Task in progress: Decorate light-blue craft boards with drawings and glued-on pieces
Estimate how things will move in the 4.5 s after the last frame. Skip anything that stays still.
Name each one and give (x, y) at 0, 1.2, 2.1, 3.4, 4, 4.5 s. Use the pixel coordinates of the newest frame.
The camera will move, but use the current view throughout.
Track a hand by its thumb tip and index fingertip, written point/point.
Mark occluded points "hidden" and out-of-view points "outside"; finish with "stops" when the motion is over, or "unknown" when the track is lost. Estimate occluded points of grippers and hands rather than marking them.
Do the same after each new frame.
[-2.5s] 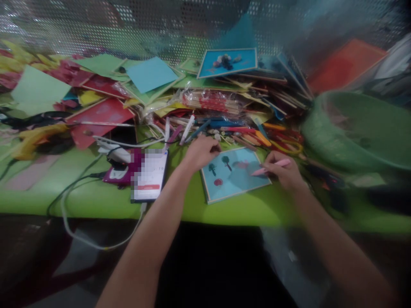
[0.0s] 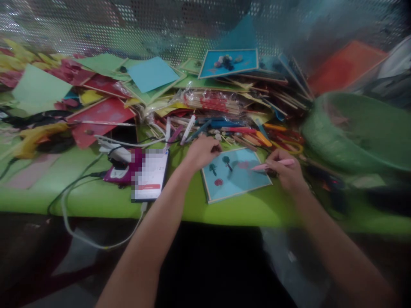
pink marker pen: (273, 165) (265, 169) (263, 168) (270, 169) (267, 169) (264, 168)
right hand: (265, 161)/(269, 165) (254, 165)/(261, 169) (253, 166)/(259, 169) (260, 165)/(266, 170) (257, 166)/(262, 170) (254, 166)/(260, 169)

